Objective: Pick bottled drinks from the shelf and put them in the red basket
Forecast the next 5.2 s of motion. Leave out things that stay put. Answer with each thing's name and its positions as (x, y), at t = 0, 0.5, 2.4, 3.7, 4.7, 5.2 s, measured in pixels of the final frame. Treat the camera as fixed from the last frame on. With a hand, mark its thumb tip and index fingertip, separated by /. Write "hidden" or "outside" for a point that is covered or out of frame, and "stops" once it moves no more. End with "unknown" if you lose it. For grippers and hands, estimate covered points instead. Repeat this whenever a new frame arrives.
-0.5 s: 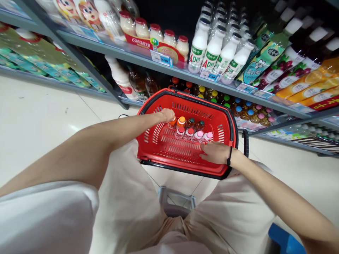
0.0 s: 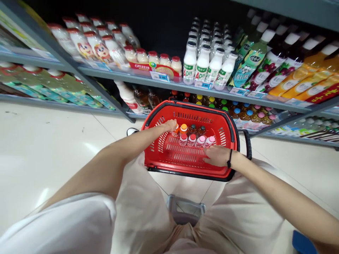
orange-capped drink bottle: (175, 131) (174, 131) (182, 131) (182, 131) hidden hidden
orange-capped drink bottle: hidden hidden outside hidden (188, 125) (185, 133)

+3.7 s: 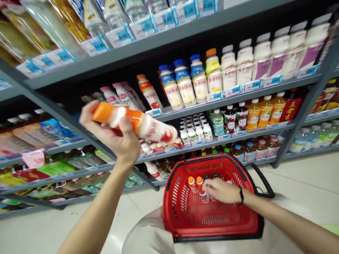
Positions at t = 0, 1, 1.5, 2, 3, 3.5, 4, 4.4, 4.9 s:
orange-capped drink bottle: (137, 123) (190, 180) (189, 188) (190, 184) (190, 186) stops
left hand: (135, 126)/(115, 108) (186, 173)/(186, 155) (187, 168)/(189, 166) (190, 167)/(190, 167) (189, 171)/(190, 171) stops
right hand: (205, 187)/(205, 193) (195, 181)/(192, 197) (188, 210)/(196, 212) (193, 216)/(194, 204) (193, 216)/(194, 201) (193, 217)/(193, 198) (193, 216)/(194, 199) (194, 215)/(195, 205) (194, 218)/(194, 204)

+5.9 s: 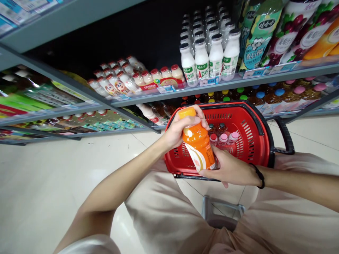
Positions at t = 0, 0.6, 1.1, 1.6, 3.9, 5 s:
orange-capped drink bottle: (198, 141) (198, 141) (194, 140) (196, 131) (194, 140) hidden
left hand: (201, 121)/(200, 120) (200, 120)/(200, 119) (188, 111)/(190, 112) (180, 101)/(191, 99) (195, 138)/(189, 135) unknown
right hand: (200, 173)/(201, 161) (200, 172)/(202, 163) (196, 177)/(201, 171) (203, 164)/(201, 151) (217, 154)/(228, 154) (220, 156)/(235, 158)

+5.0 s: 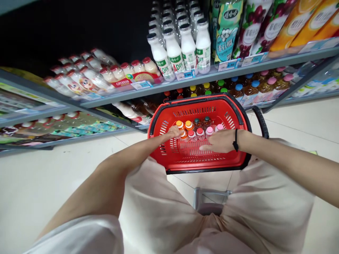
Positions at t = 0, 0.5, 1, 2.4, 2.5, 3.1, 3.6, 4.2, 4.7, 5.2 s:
blue-capped drink bottle: hidden hidden hidden hidden hidden (174, 110) (183, 113) (186, 117) (198, 123) (180, 117)
right hand: (200, 148)/(215, 148) (198, 147)/(211, 144) (198, 150)/(210, 143) (197, 141)/(199, 139) (197, 141)/(199, 139) (187, 116)/(169, 129) (188, 117)/(178, 130) (186, 125)/(179, 134) (193, 124)/(186, 147) unknown

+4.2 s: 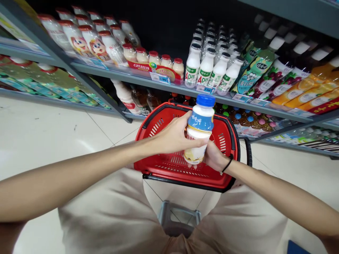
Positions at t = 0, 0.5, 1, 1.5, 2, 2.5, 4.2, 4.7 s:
blue-capped drink bottle: (199, 130) (209, 140) (199, 129) (202, 135) (202, 136) (205, 138) (204, 149) (200, 135)
left hand: (207, 144)/(202, 122) (212, 149)/(218, 125) (202, 135)/(200, 114) (205, 139)/(209, 120) (208, 143)/(205, 126) (209, 143)/(209, 125) (209, 150)/(210, 126) (206, 134)/(196, 116)
right hand: (194, 137)/(182, 143) (199, 138)/(185, 158) unknown

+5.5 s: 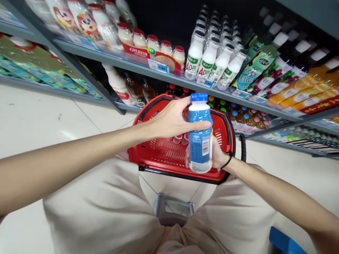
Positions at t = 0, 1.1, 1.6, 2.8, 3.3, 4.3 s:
left hand: (209, 126)/(202, 109) (204, 126)/(200, 114) (202, 132)/(200, 116) (202, 135)/(201, 118) stops
right hand: (201, 124)/(190, 143) (197, 124)/(187, 144) (194, 127)/(187, 138) (192, 128)/(186, 136) (194, 126)/(187, 135) (195, 129)/(185, 134)

